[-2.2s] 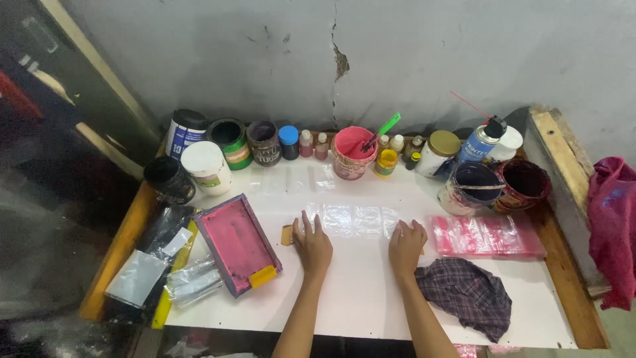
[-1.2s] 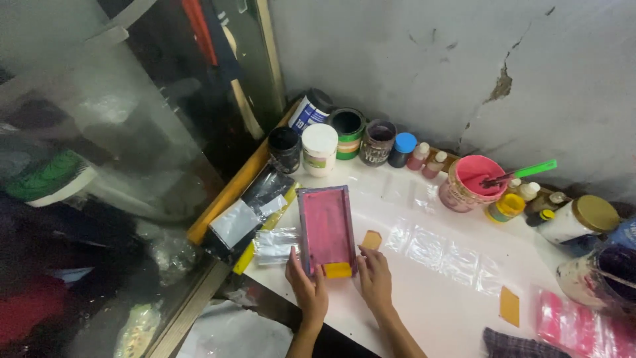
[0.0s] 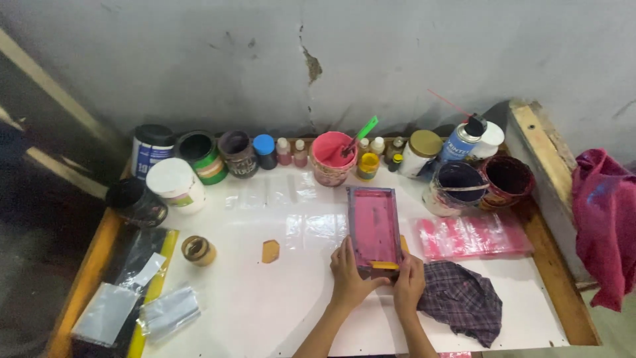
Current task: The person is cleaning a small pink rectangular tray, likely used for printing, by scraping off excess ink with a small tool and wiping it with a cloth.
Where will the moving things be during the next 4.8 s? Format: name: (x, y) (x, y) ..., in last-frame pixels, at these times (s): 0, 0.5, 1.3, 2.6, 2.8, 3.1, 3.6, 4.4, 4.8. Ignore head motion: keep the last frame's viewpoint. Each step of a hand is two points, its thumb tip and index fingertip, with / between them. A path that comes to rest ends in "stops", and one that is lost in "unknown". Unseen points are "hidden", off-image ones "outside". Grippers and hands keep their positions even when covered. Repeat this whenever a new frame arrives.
pink rectangular screen-printing tray: (375, 229) (386, 235) (395, 238) stops
small yellow squeegee: (385, 266) (397, 270) (405, 273) stops
green-handled ink spatula: (359, 137) (359, 137) (359, 137) (377, 141) (376, 145) (379, 149) (423, 193) (401, 277) (405, 288)
left hand: (391, 281)/(348, 237) (389, 274)/(363, 243) (395, 277)/(372, 244) (397, 280)/(376, 247) stops
right hand: (408, 259)/(402, 251) (421, 265)/(417, 254) (428, 269)/(432, 258) (400, 132)/(399, 143) (397, 138)/(396, 148) (413, 145)/(408, 152) (470, 203)/(460, 199) (407, 296)/(397, 284) (415, 306)/(404, 296)

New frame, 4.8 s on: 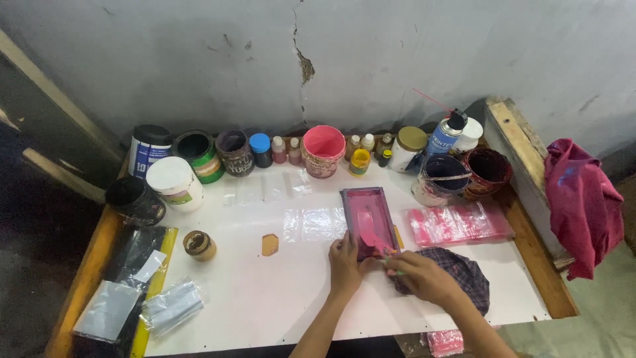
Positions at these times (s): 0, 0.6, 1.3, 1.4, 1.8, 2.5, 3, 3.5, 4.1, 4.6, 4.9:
small yellow squeegee: (384, 256) (384, 256) (384, 256) (384, 256) (384, 256) (384, 256) (384, 256) (380, 252) (375, 232) (364, 209) (366, 218)
green-handled ink spatula: (385, 255) (378, 242) (382, 247) (381, 250) (396, 246) (337, 150) (331, 154) stops
left hand: (374, 257)/(354, 232) (373, 257)/(354, 232) (374, 258)/(353, 231) (374, 258)/(353, 232) (373, 257)/(353, 230) (376, 258)/(352, 232) (383, 268)/(347, 227) (383, 266)/(349, 218) (381, 259)/(352, 220) stops
right hand: (396, 275)/(385, 267) (389, 264)/(377, 253) (392, 266)/(381, 255) (390, 271)/(381, 263) (411, 254)/(403, 257) (347, 146)/(347, 149) (368, 202)/(367, 195) (380, 251)/(375, 247) (376, 232)/(370, 230) (364, 209)/(360, 209) (369, 228)/(365, 223)

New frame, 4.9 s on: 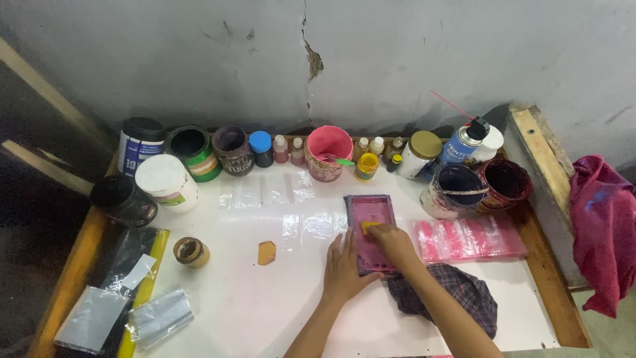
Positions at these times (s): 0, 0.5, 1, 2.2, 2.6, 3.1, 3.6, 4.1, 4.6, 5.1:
small yellow squeegee: (370, 227) (375, 254) (371, 212) (384, 231) (371, 241) (371, 222) (365, 216) (366, 239) (375, 245) (372, 212)
right hand: (372, 238)/(369, 233) (377, 267)/(375, 261) (370, 213)/(367, 209) (378, 222)/(388, 246) (366, 238)/(377, 253) (368, 222)/(374, 237) (367, 220)/(364, 220) (370, 250)/(362, 241) (382, 263)/(374, 257) (375, 216)/(366, 210)

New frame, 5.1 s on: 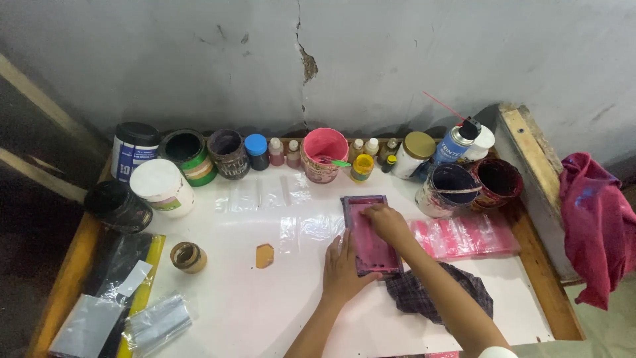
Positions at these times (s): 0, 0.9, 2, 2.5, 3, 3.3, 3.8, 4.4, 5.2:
small yellow squeegee: (369, 213) (375, 257) (369, 244) (369, 229) (370, 220) (373, 238) (380, 262) (379, 253) hidden
right hand: (372, 217)/(362, 211) (377, 268)/(372, 259) (374, 259)/(366, 246) (367, 227)/(370, 232) (377, 229)/(367, 217) (378, 251)/(373, 237) (382, 261)/(376, 260) (376, 254)/(373, 254) (361, 229)/(365, 232)

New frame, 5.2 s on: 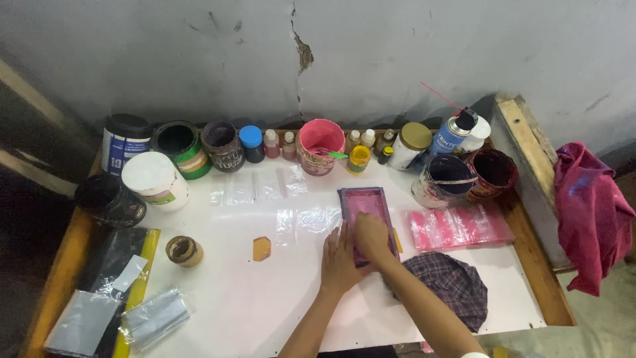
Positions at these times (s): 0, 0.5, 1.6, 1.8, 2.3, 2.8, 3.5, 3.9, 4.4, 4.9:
small yellow squeegee: hidden hidden (363, 201) (363, 209) (370, 248) (366, 205) (373, 254) (376, 234) (373, 219) (369, 213)
right hand: (357, 221)/(362, 224) (362, 217)/(363, 218) (360, 203)/(360, 203) (369, 216)/(360, 208) (373, 257)/(363, 245) (371, 210)/(361, 203) (381, 261)/(370, 249) (373, 235)/(379, 238) (372, 221)/(378, 226) (368, 216)/(373, 219)

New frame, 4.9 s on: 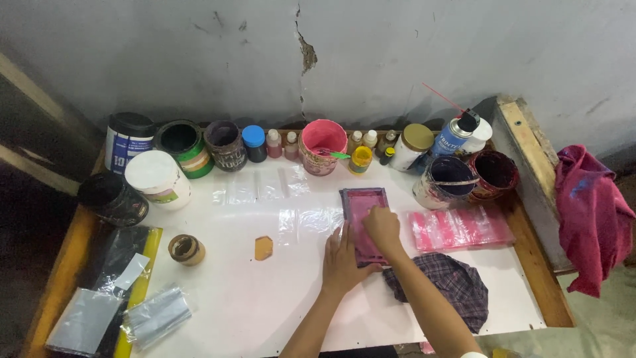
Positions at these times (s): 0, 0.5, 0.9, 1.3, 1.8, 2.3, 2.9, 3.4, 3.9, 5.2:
small yellow squeegee: (370, 214) (363, 204) (363, 209) (366, 241) (372, 215) (371, 221) (379, 257) (380, 249) (379, 223) (368, 203)
right hand: (369, 217)/(374, 220) (365, 204)/(368, 216) (364, 211)/(363, 214) (368, 249)/(363, 241) (377, 219)/(369, 216) (374, 227)/(367, 219) (382, 260)/(376, 258) (376, 251)/(370, 249) (376, 225)/(376, 223) (365, 210)/(368, 212)

